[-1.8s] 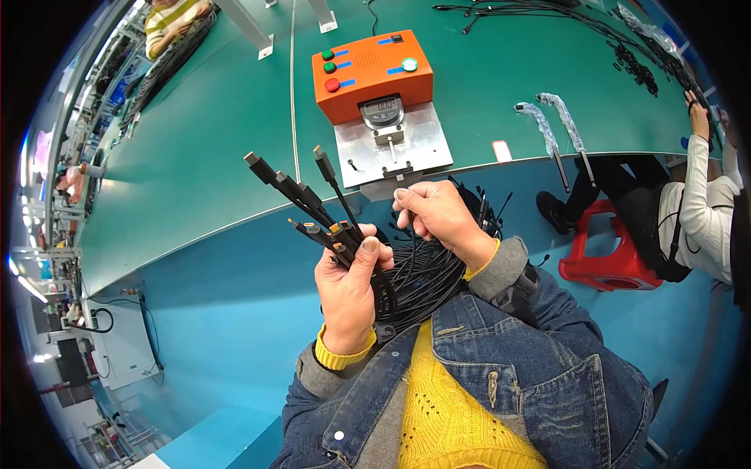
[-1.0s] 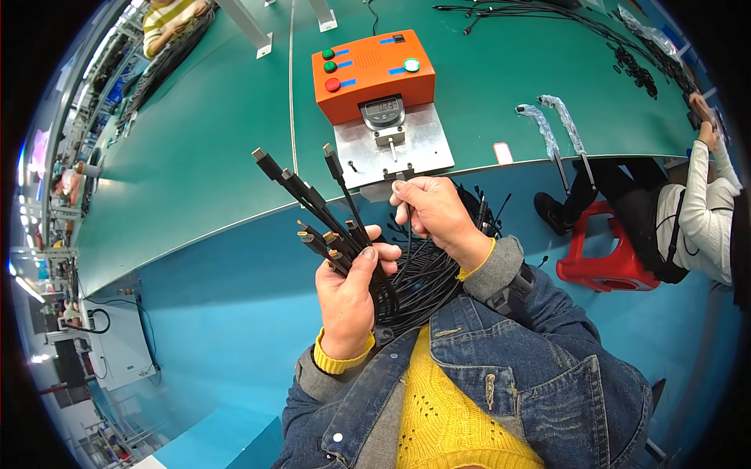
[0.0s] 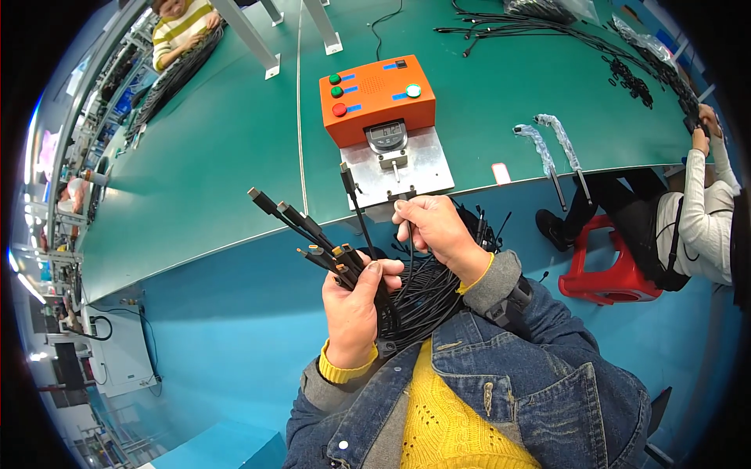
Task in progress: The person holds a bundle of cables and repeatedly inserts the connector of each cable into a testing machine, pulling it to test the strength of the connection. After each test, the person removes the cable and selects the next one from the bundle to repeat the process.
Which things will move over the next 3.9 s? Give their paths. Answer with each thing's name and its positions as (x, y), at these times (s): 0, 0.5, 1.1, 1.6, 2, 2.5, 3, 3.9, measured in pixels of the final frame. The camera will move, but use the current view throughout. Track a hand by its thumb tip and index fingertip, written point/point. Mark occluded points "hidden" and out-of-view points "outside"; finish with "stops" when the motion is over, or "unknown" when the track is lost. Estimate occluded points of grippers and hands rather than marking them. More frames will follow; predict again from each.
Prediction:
black cable with connector: (410, 237) (445, 238) hidden hidden hidden hidden hidden hidden
black cable with connector: (360, 219) (392, 218) (425, 242) (412, 244) (412, 242) (413, 242) hidden hidden
left hand: (374, 264)/(372, 261) (394, 260)/(389, 261) (390, 263)/(391, 259) (392, 269)/(391, 260) (396, 273)/(384, 265) (399, 280)/(390, 265) (402, 263)/(394, 254) (364, 244)/(370, 238)
right hand: (400, 204)/(398, 224) (429, 197)/(430, 203) (408, 211)/(405, 224) (400, 206)/(397, 221) (402, 205)/(399, 223) (402, 205)/(398, 220) (431, 221)/(437, 220) (405, 209)/(400, 224)

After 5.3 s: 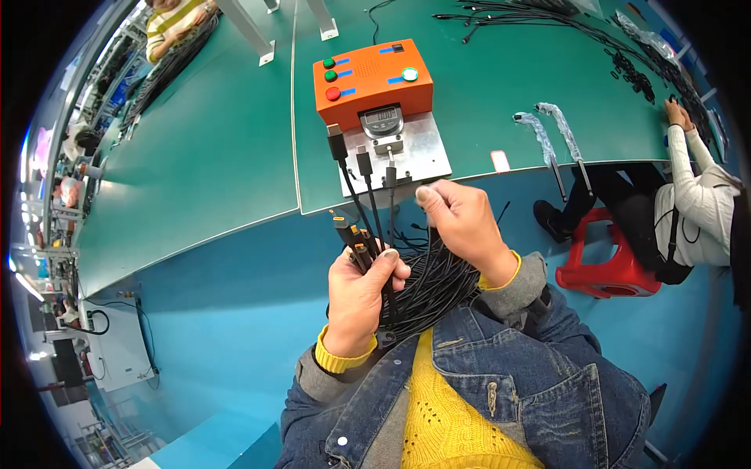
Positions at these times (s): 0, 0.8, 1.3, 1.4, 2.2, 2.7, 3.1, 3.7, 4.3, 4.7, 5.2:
black cable with connector: (392, 217) (413, 234) (407, 231) (405, 229) (409, 232) hidden hidden hidden hidden hidden hidden
black cable with connector: hidden hidden hidden hidden hidden (400, 212) (418, 236) (411, 235) (410, 231) (412, 232) hidden
black cable with connector: hidden hidden hidden hidden hidden (376, 205) (339, 197) (326, 194) (337, 199) (343, 199) (361, 200)
left hand: (390, 252)/(390, 253) (371, 245)/(371, 245) unknown
right hand: (419, 195)/(423, 210) (397, 197)/(396, 213) (398, 192)/(394, 208) (396, 190)/(391, 206) (396, 197)/(397, 212) (407, 174)/(398, 185) (404, 200)/(403, 208) (399, 193)/(398, 202) (400, 192)/(399, 205) (402, 193)/(400, 203) (422, 204)/(426, 203)

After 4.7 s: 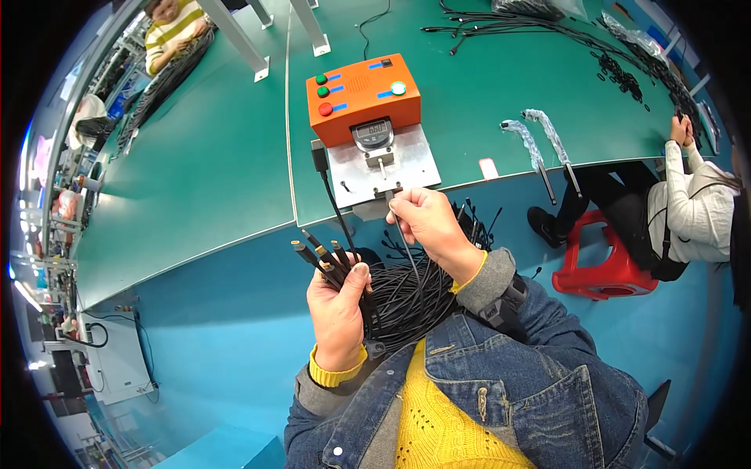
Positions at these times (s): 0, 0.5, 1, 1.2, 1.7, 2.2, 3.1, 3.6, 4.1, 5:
bundle of black cables: (387, 300) (389, 304) (399, 293) (391, 296) (384, 299) (384, 300) (383, 300) (395, 297) (384, 296) (367, 304)
black cable with connector: (336, 209) (353, 209) (403, 229) (412, 250) (404, 243) (402, 241) (425, 249) hidden hidden hidden
black cable with connector: hidden hidden hidden hidden hidden hidden hidden (389, 229) (405, 243) (400, 237)
left hand: (361, 265)/(355, 259) (371, 267)/(363, 264) (363, 254)/(363, 254) (345, 255)/(356, 249) (348, 256)/(362, 247) (348, 263)/(347, 259) (346, 261)/(348, 255) (372, 234)/(375, 226) (349, 243)/(358, 233) (335, 240)/(343, 222)
right hand: (393, 202)/(392, 212) (413, 212)/(417, 211) (390, 178)/(380, 194) (400, 215)/(395, 232) (393, 209)/(388, 224) (389, 203)/(385, 219) (405, 222)/(412, 234) (387, 208)/(379, 226) (393, 204)/(392, 225) (390, 195)/(387, 216)

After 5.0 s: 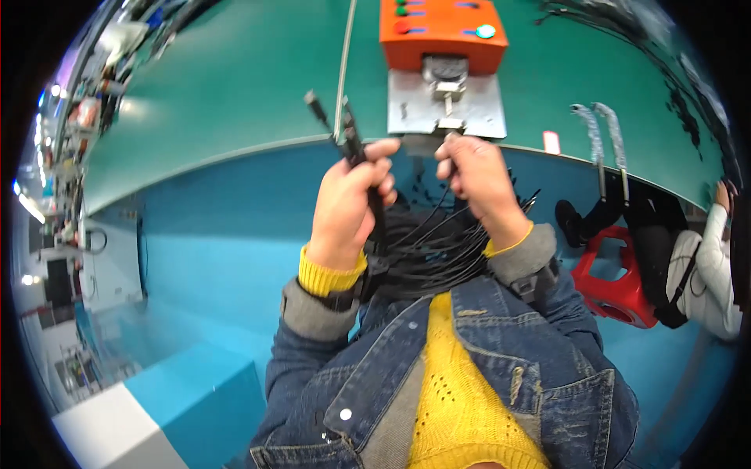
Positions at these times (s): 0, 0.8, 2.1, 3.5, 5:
bundle of black cables: (399, 244) (425, 248) (425, 242) (426, 254) (422, 242)
black cable with connector: hidden hidden (451, 188) (467, 204) hidden
left hand: (382, 165)/(395, 149) (413, 185)/(406, 179) (412, 180)/(407, 178) (415, 193)/(412, 189) (396, 177)/(388, 179)
right hand: (451, 136)/(441, 157) (468, 173)/(479, 181) (453, 151)/(438, 163) (457, 181)/(460, 184) (447, 143)/(435, 158)

